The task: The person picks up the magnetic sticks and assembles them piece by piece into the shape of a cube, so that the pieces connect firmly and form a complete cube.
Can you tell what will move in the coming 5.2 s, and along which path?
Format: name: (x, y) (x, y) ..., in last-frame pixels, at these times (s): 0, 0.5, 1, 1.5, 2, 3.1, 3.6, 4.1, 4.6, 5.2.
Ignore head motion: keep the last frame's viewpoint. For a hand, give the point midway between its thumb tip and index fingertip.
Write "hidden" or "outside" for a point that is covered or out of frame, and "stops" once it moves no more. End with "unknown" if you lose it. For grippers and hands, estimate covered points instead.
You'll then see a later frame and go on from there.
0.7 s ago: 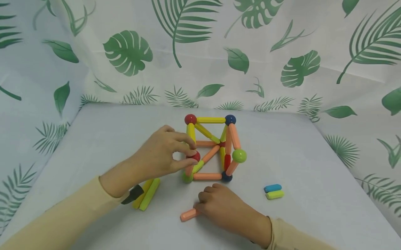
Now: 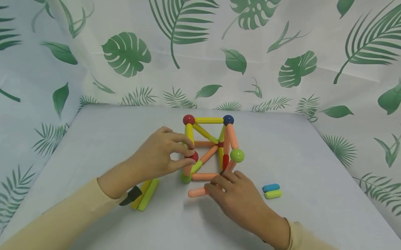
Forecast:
long peach magnetic stick: (205, 191) (217, 160) (214, 156) stops
short blue magnetic stick: (271, 187) hidden hidden hidden (271, 187) (264, 179) (263, 179) (241, 186) (213, 174) (214, 173)
right hand: (215, 192) (227, 161) (232, 158) (245, 158) (276, 191) (271, 185) (270, 183) (247, 188) (222, 175) (222, 175)

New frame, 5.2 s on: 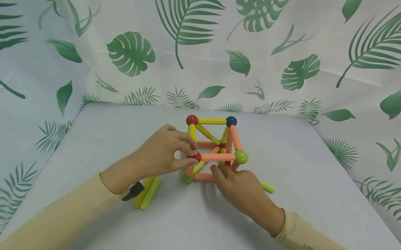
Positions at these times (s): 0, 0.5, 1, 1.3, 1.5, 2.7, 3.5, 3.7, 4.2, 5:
long lime green magnetic stick: (150, 194) (150, 194) (155, 200) (175, 206) (190, 206) (204, 176) (208, 197) (209, 188) (204, 171) (204, 165)
right hand: (224, 177) (177, 200) (173, 196) (189, 201) (203, 203) (214, 181) (213, 200) (213, 189) (210, 174) (213, 167)

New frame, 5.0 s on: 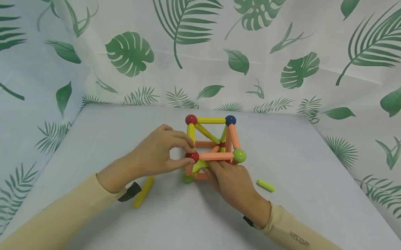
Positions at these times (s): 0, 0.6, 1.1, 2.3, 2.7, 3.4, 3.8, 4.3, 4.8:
short lime green magnetic stick: (266, 185) (266, 185) hidden (252, 155) (246, 125) (221, 129) (222, 129) stops
right hand: (212, 167) (220, 168) (261, 191) (257, 156) (250, 128) (226, 132) (228, 129) (230, 147) (186, 205)

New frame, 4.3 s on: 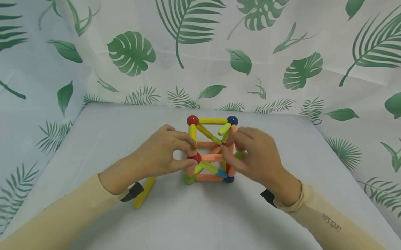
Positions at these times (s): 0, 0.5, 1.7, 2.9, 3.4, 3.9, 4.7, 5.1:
long yellow magnetic stick: (145, 193) (145, 193) (189, 207) (212, 154) (210, 144) (211, 131) (210, 138) (210, 140)
right hand: (232, 149) (187, 207) (201, 203) (220, 156) (218, 146) (216, 131) (218, 130) (218, 135)

